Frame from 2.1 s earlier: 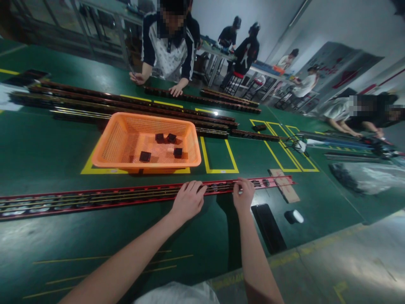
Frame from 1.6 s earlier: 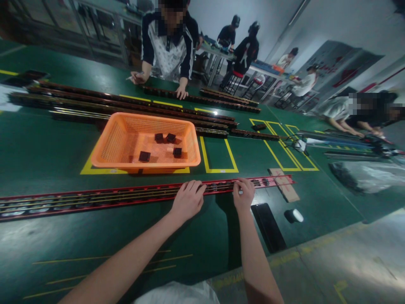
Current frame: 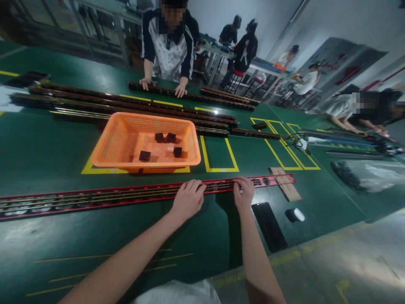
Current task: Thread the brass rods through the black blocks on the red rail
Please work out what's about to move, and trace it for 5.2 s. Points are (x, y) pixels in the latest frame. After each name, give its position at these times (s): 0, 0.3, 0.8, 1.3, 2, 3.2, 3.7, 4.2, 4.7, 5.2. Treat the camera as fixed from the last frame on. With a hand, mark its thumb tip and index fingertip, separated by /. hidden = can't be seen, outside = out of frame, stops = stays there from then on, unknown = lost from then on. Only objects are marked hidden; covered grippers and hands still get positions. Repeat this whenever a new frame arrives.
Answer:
thin brass rod: (103, 256) (103, 256) (103, 256) (103, 256) (109, 258) (179, 211) (204, 188) (216, 184) (225, 182) (224, 182)
left hand: (202, 193)/(206, 186) (202, 193)/(206, 186) (202, 195)/(207, 186) (177, 243)/(181, 236) (160, 247)/(170, 243) (177, 207)/(177, 202) (178, 194)/(176, 198) (201, 187)/(199, 189) (211, 183)/(209, 186) (204, 180)/(208, 182)
right hand: (236, 183)/(234, 182) (236, 183)/(234, 184) (236, 183)/(234, 184) (235, 182)/(234, 183) (236, 182)/(234, 184) (202, 209)/(196, 215) (226, 185)/(223, 186) (235, 179)/(233, 181) (246, 180)/(243, 179) (243, 180)/(240, 179)

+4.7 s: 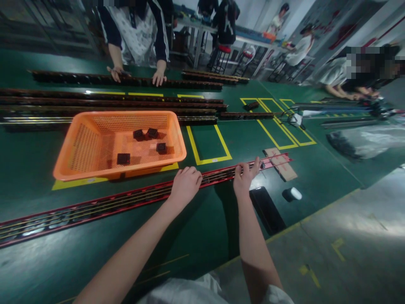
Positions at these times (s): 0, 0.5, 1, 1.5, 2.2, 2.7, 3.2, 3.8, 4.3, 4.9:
left hand: (201, 177)/(201, 179) (193, 174)/(200, 176) (196, 183)/(197, 179) stops

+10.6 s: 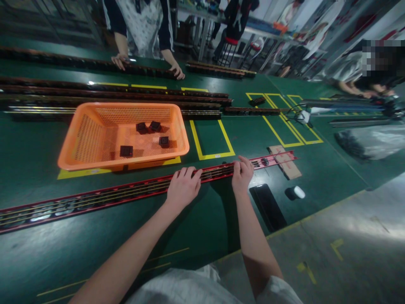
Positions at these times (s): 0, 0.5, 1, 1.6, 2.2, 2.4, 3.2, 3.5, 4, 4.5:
left hand: (199, 179)/(202, 171) (199, 179)/(200, 172) (198, 179)/(199, 174) (199, 179)/(197, 175) (198, 179)/(198, 174) (198, 179)/(198, 175) (195, 174)/(197, 171) (186, 170)/(189, 168) (184, 169)/(178, 175) (183, 170)/(176, 176)
right hand: (237, 162)/(233, 165) (236, 163)/(230, 164) (230, 164)/(228, 168) (230, 164)/(228, 166) (229, 163)/(229, 166) (230, 163)/(229, 166) (235, 163)/(233, 165) stops

